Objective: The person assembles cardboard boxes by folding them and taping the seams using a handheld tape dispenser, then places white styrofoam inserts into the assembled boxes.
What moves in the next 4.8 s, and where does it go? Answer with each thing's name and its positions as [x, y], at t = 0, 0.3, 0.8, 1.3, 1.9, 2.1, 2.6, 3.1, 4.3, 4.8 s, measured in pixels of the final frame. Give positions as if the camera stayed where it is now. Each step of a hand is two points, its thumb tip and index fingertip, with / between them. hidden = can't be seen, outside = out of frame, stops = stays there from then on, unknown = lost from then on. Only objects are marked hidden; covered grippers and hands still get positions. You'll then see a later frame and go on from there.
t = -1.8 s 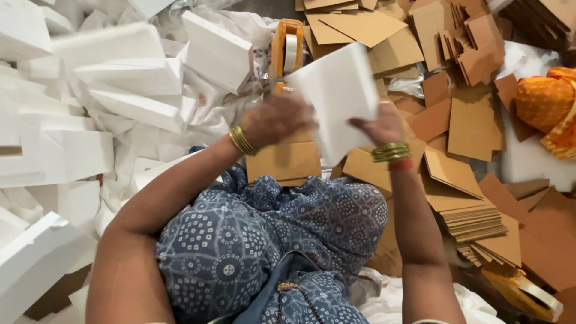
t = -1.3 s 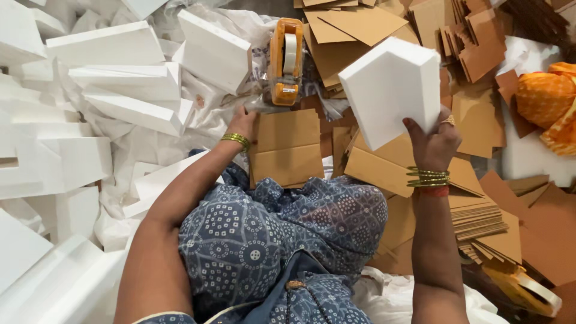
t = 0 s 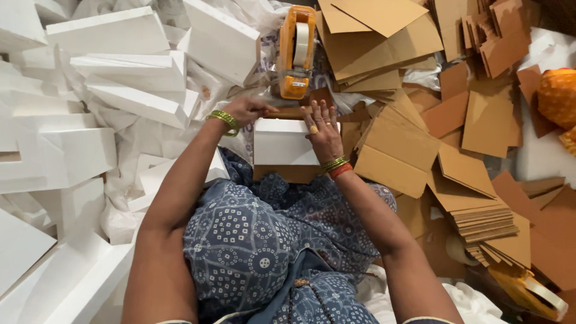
white styrofoam corner piece: [286, 141] [293, 140] [299, 144] [300, 142] [302, 143] [300, 144] [296, 140] [301, 135] [301, 136] [299, 128]
creased brown cardboard sheet: [396, 153] [396, 153] [396, 153] [400, 160] [392, 209] [385, 205] [358, 170] [293, 161] [293, 161] [295, 153]
left hand: [262, 115]/[275, 110] [285, 137]/[280, 118] [284, 134]/[291, 116] [284, 134]/[290, 115] [284, 135]/[290, 117] [283, 136]/[290, 117] [284, 139]/[292, 120] [294, 141]/[294, 125] [280, 144]/[286, 128] [275, 134]/[283, 121]
right hand: [308, 135]/[304, 110] [309, 130]/[308, 113] [391, 164]/[420, 146] [352, 167]/[380, 140] [391, 224]/[407, 200] [393, 207]/[423, 173] [376, 185]/[384, 178] [316, 153]/[329, 151] [309, 145]/[337, 128] [320, 139]/[323, 116]

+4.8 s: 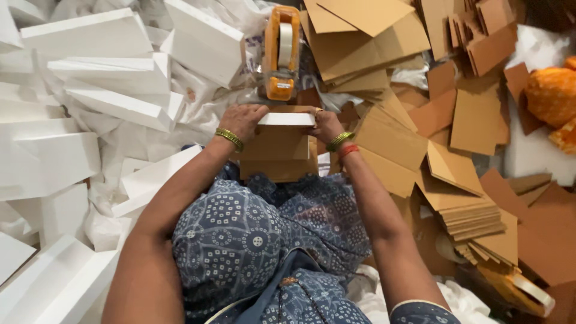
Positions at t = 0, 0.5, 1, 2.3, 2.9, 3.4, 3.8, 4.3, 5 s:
white styrofoam corner piece: [281, 120] [269, 120] [271, 119] [270, 123] [274, 124] [273, 121] [287, 123] [289, 115] [299, 121]
creased brown cardboard sheet: [277, 144] [268, 145] [268, 143] [269, 147] [274, 148] [271, 146] [282, 148] [286, 141] [304, 144]
left hand: [257, 126]/[264, 114] [265, 130]/[273, 111] [267, 129]/[274, 112] [258, 128]/[272, 116] [262, 126]/[268, 117] [264, 127]/[265, 116] [264, 126]/[263, 109] [276, 126]/[276, 107] [276, 128]/[275, 110]
right hand: [301, 131]/[303, 108] [300, 109]/[300, 96] [294, 90]/[294, 96] [287, 100]/[289, 105] [292, 116]/[289, 111] [285, 132]/[285, 116] [305, 115]/[308, 103] [289, 81]/[291, 91] [281, 130]/[283, 130]

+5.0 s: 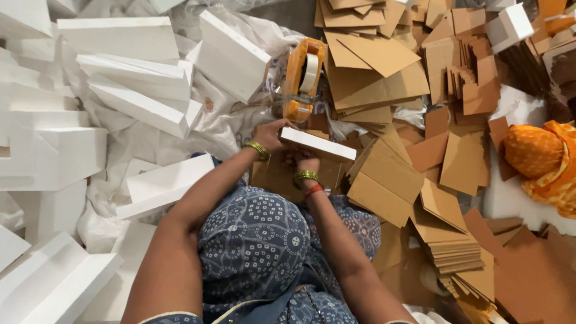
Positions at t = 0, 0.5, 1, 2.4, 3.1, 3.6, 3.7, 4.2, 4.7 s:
white styrofoam corner piece: [317, 144] [311, 146] [308, 148] [321, 118] [289, 134] [288, 131] [291, 132] [289, 134] [290, 137]
creased brown cardboard sheet: [320, 166] [306, 170] [303, 170] [316, 150] [286, 156] [285, 155] [286, 156] [285, 157] [286, 160]
left hand: [294, 147]/[295, 131] [291, 154]/[290, 139] [292, 157]/[292, 140] [302, 138]/[294, 125] [287, 142]/[297, 127] [287, 137]/[296, 126] [285, 137]/[296, 128] stops
right hand: [294, 150]/[296, 150] [304, 129]/[305, 135] [302, 117]/[301, 121] [330, 143]/[342, 138] [311, 106]/[312, 109] [315, 147]/[312, 149] [310, 153]/[307, 155] [310, 150]/[312, 148] [304, 118]/[306, 126]

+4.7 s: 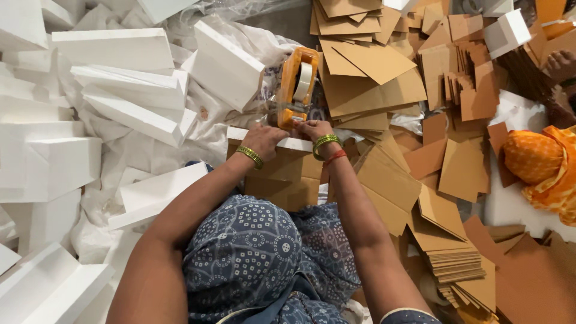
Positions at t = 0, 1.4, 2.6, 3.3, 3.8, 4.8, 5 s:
white styrofoam corner piece: [281, 141] [283, 143] [300, 132] [310, 140] [303, 143] [307, 148] [304, 150]
creased brown cardboard sheet: [277, 165] [277, 165] [296, 160] [318, 162] [300, 169] stops
left hand: [273, 143]/[286, 138] [275, 140]/[279, 136] [288, 140]/[290, 123] [291, 142]/[289, 127] [286, 149]/[284, 134] [284, 147]/[283, 129] [284, 151]/[287, 135]
right hand: [296, 122]/[298, 130] [306, 131]/[308, 127] [305, 106]/[306, 113] [291, 148]/[290, 150] [300, 130]/[308, 136] [289, 136]/[298, 132] [294, 132]/[300, 127]

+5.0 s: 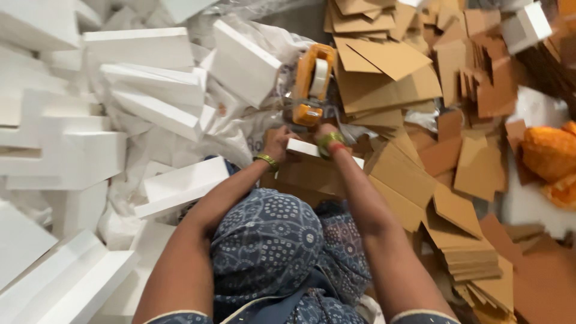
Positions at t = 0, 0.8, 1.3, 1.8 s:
white styrofoam corner piece: [315, 150] [419, 17] hidden hidden
white styrofoam corner piece: [182, 186] [188, 192] [212, 144] [442, 128]
left hand: [295, 151]/[298, 136] [209, 201]/[204, 168] [209, 138]/[216, 119] [297, 156]/[301, 137]
right hand: [305, 133]/[311, 129] [404, 48]/[423, 1] [351, 139]/[362, 93] [447, 163]/[467, 159]

